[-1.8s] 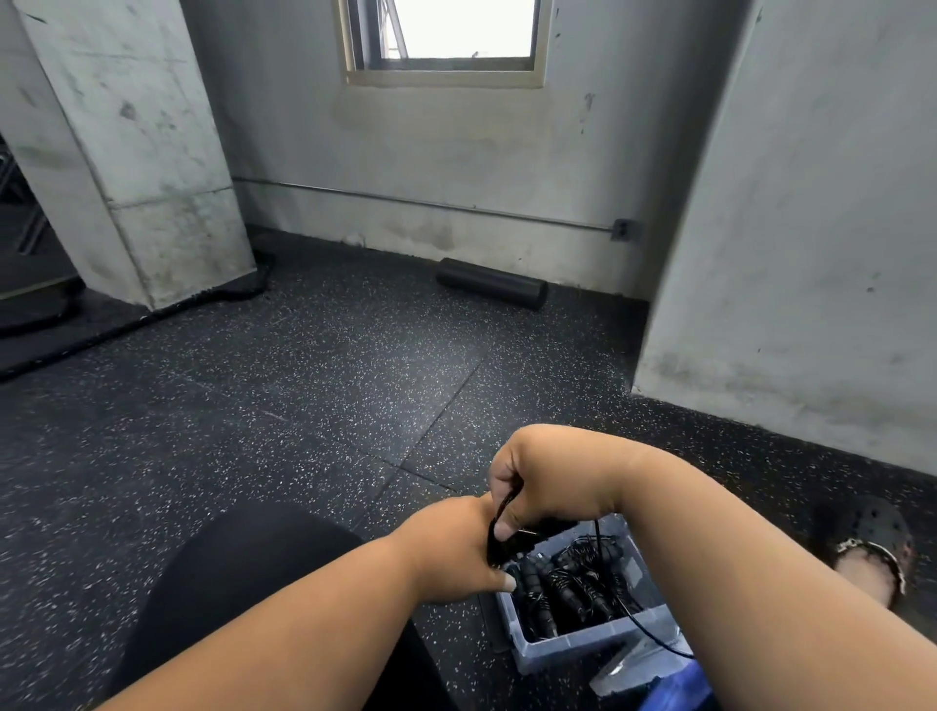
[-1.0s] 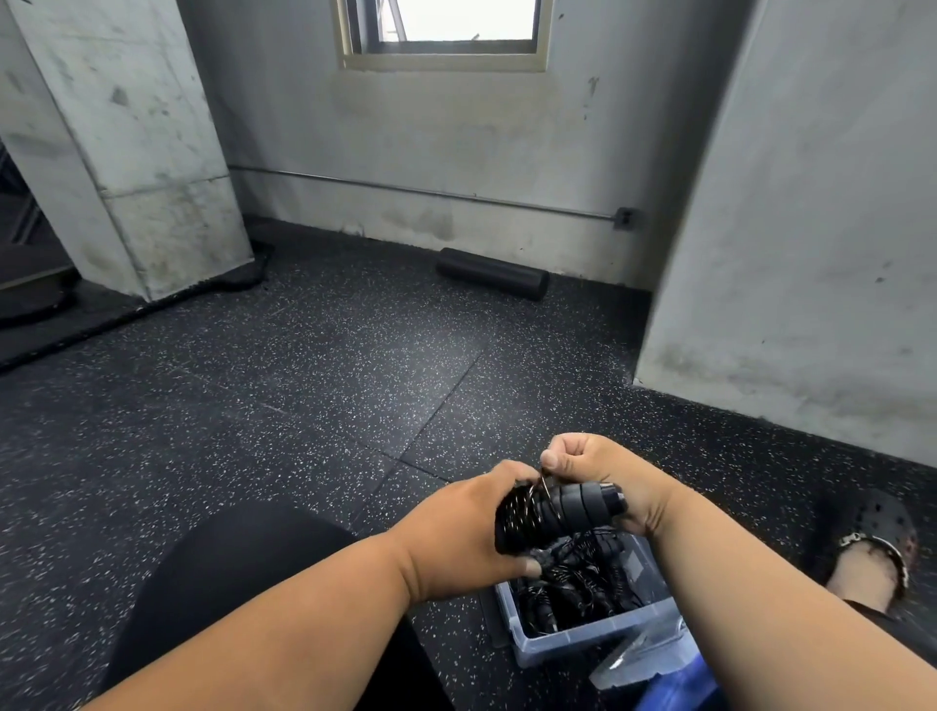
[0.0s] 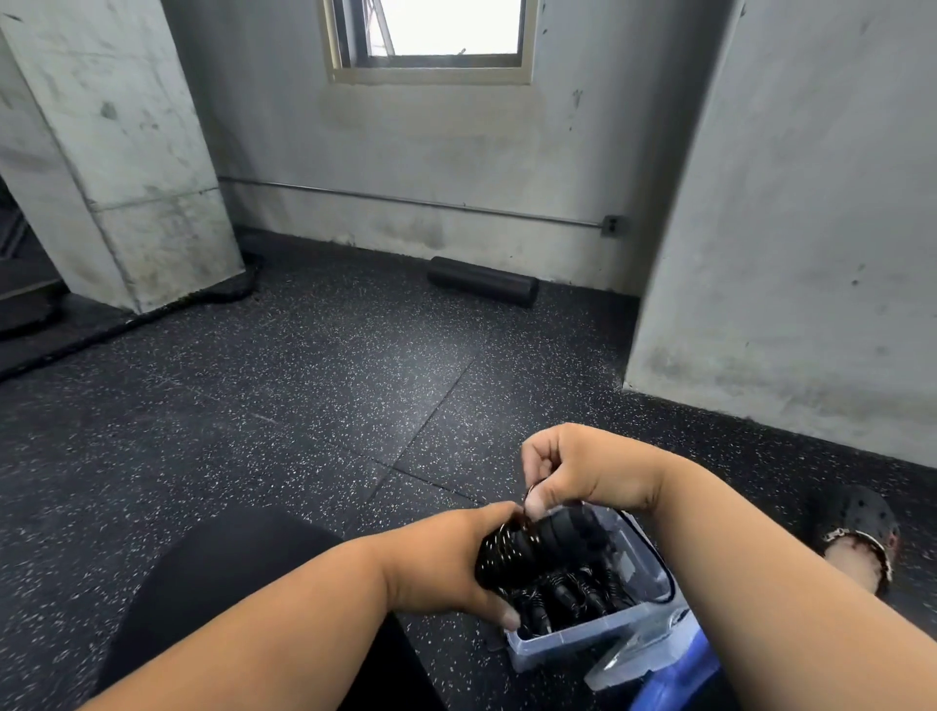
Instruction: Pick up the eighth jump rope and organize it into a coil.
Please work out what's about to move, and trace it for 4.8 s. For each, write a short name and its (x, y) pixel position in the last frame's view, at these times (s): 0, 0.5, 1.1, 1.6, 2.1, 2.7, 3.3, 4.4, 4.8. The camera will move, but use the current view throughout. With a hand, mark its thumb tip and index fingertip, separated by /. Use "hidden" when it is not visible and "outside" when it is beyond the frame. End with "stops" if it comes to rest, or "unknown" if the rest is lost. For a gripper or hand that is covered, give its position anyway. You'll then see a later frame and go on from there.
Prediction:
black jump rope: (527, 548) (497, 500) (462, 468) (465, 457) (478, 459) (462, 443) (432, 428) (435, 431) (438, 434)
left hand: (512, 618)/(530, 535) (523, 561)/(505, 443) (490, 508)/(462, 454) (496, 469)/(477, 456) (508, 470)/(497, 461) (492, 446)/(471, 442) (464, 436)/(458, 437) (471, 445)/(444, 444) (469, 440)/(448, 444)
right hand: (522, 516)/(534, 494) (522, 484)/(526, 510) (500, 505)/(506, 523) (518, 470)/(535, 491) (531, 447)/(518, 455) (492, 471)/(479, 486) (480, 490)/(483, 445) (467, 487)/(457, 458) (467, 483)/(511, 420)

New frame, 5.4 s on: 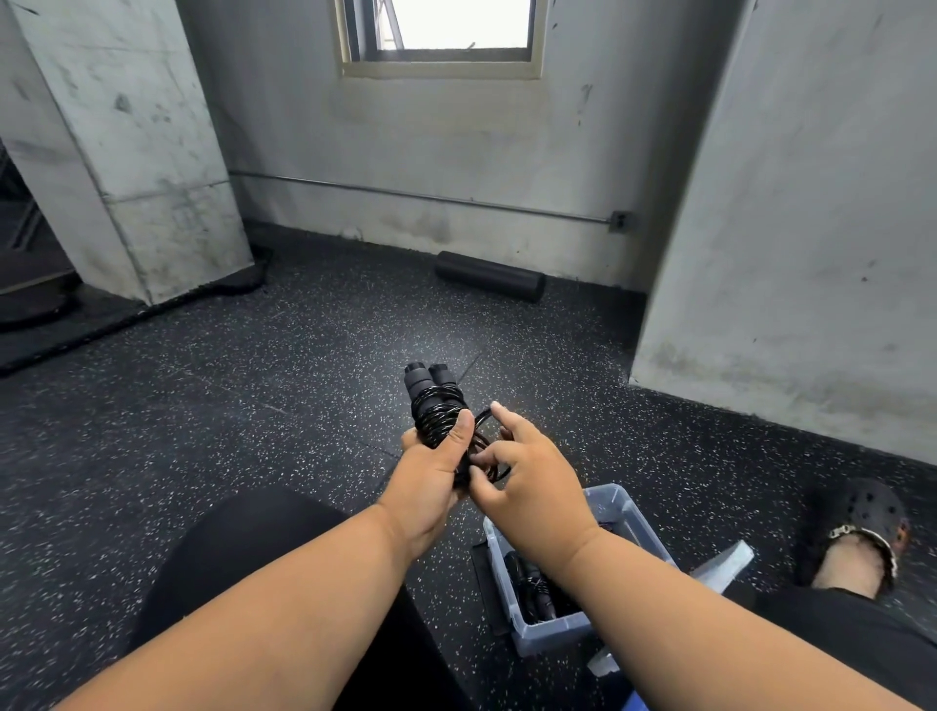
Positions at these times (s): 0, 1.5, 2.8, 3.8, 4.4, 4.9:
black jump rope: (442, 419) (441, 414) (501, 467) (494, 468) stops
left hand: (471, 419)/(456, 424) (472, 426)/(448, 410) (518, 468)/(512, 449) (497, 428)/(504, 444) (504, 426)/(517, 449) (510, 430)/(518, 448)
right hand: (470, 472)/(467, 469) (513, 436)/(522, 445) (515, 438)/(530, 445) (514, 435)/(517, 431) (516, 446)/(534, 443) (510, 439)/(538, 438)

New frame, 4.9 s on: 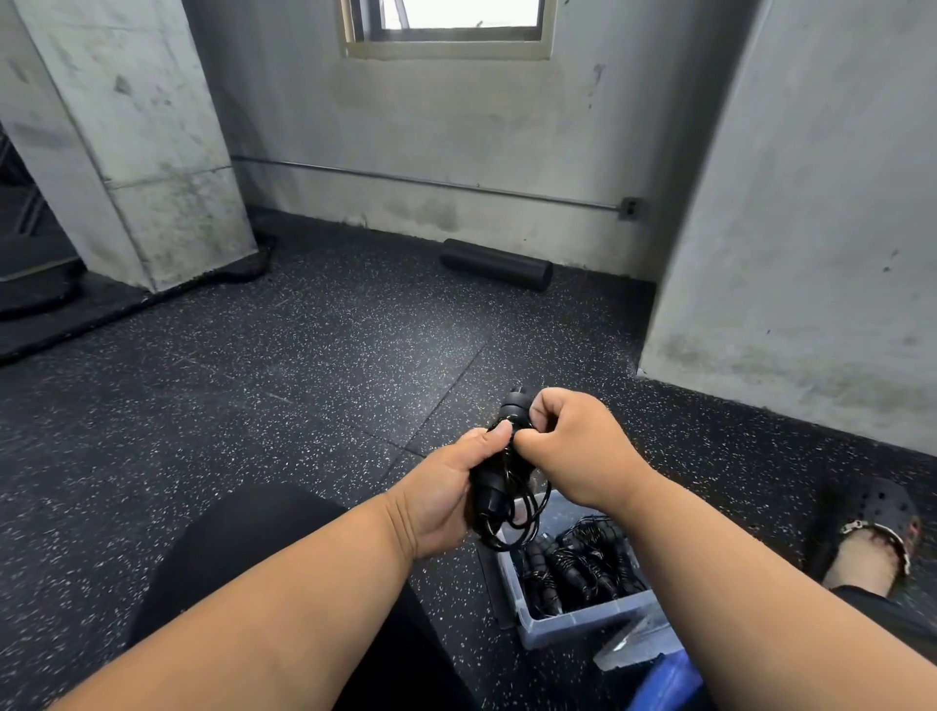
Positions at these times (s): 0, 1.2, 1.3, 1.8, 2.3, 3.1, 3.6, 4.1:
black jump rope: (501, 469) (485, 469) (489, 472) (478, 464) (479, 468) stops
left hand: (522, 428)/(528, 444) (508, 433)/(523, 436) (505, 432)/(527, 443) (493, 437)/(500, 433) (499, 443)/(499, 433) (494, 411)/(501, 440) (486, 428)/(496, 424) (492, 422)/(489, 432)
right hand: (522, 437)/(551, 436) (511, 439)/(517, 436) (514, 441)/(518, 436) (501, 430)/(508, 431) (512, 442)/(510, 437) (506, 443)/(515, 445) (498, 434)/(518, 440) (501, 442)/(509, 447)

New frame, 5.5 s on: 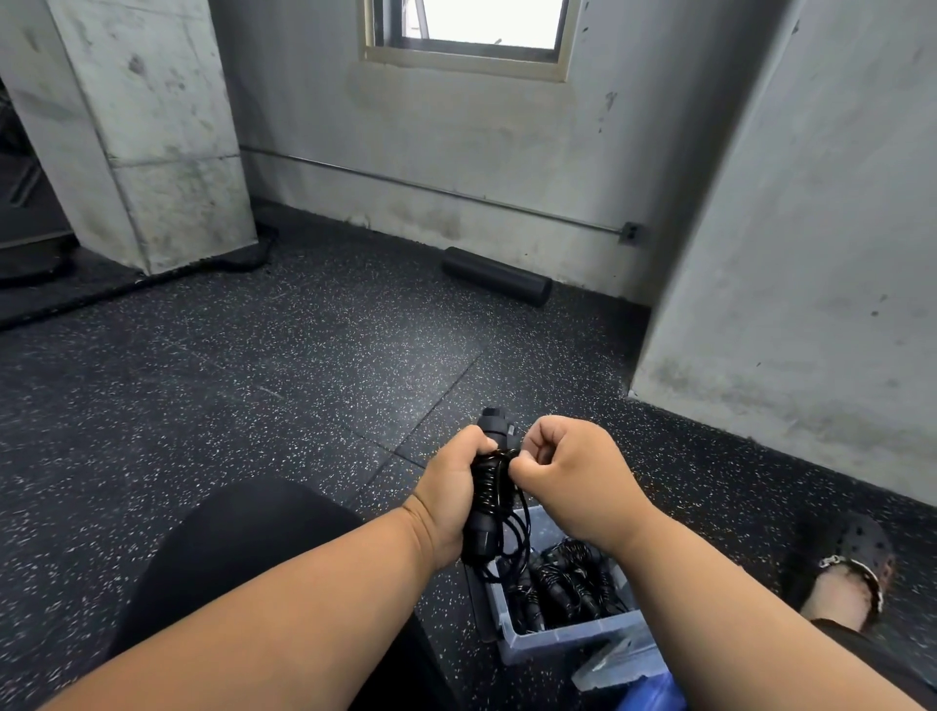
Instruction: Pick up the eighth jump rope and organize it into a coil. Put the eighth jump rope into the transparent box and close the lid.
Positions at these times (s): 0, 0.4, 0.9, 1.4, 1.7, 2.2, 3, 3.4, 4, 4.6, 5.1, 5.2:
black jump rope: (490, 490) (504, 516) (502, 488) (596, 529) (590, 582) (590, 582) (590, 582) (590, 582) hidden hidden hidden hidden
clear plastic lid with black handle: (627, 660) (627, 660) (627, 660) (627, 660) (627, 660) (627, 660) (627, 660) (644, 647) (614, 629) (589, 555) (546, 561) (537, 562)
left hand: (500, 446)/(506, 466) (518, 460)/(525, 493) (503, 430)/(530, 452) (506, 430)/(520, 446) (520, 434)/(531, 456) (582, 468)/(578, 481) (613, 473)/(612, 491) (613, 481)/(610, 492) (613, 556)/(605, 527) (551, 498)/(537, 487) (511, 536)/(494, 534) (499, 547)/(478, 540)
right hand: (521, 463)/(535, 470) (528, 445)/(544, 452) (513, 449)/(512, 461) (591, 482)/(592, 508) (610, 525)/(602, 541) (618, 517)/(616, 521) (657, 495)/(663, 527) (718, 610)/(672, 594) (669, 593)/(673, 584) (681, 530)/(667, 530) (624, 543)/(632, 534) (616, 556)/(627, 547)

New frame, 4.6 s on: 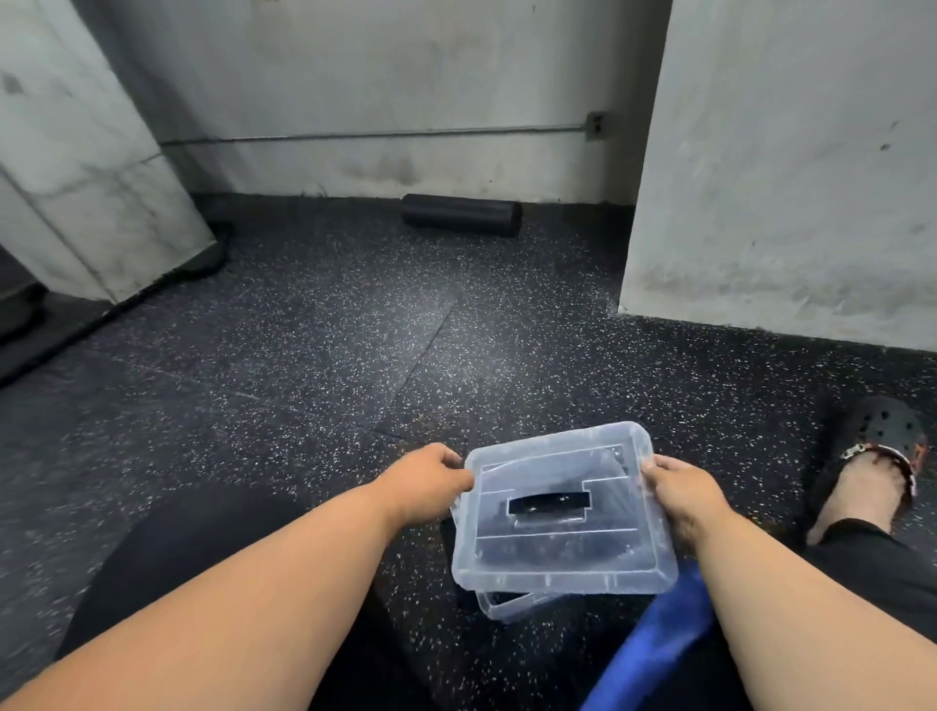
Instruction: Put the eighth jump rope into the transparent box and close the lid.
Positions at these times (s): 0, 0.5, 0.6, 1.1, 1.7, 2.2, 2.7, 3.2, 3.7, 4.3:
clear plastic lid with black handle: (556, 509) (521, 518) (515, 520) (541, 529) (547, 539) (541, 523) (528, 508) stops
transparent plastic box: (545, 545) (545, 545) (545, 545) (545, 545) (547, 543) (539, 531) (527, 525) (535, 533) stops
left hand: (470, 475)/(461, 463) (451, 516)/(440, 515) (447, 527)/(430, 522) (458, 541)/(437, 517) (476, 540)/(442, 547) (461, 518)/(454, 528) (452, 478)/(447, 498) (449, 395)/(448, 424) (387, 342)/(410, 379) (449, 247)/(442, 303)
right hand: (641, 469)/(624, 473) (590, 490)/(604, 476) (585, 504)/(602, 490) (629, 496)/(634, 491) (634, 514)/(649, 502) (621, 499)/(635, 480) (590, 504)/(618, 495) (587, 436)/(570, 464) (541, 327)/(527, 385) (522, 246)/(521, 303)

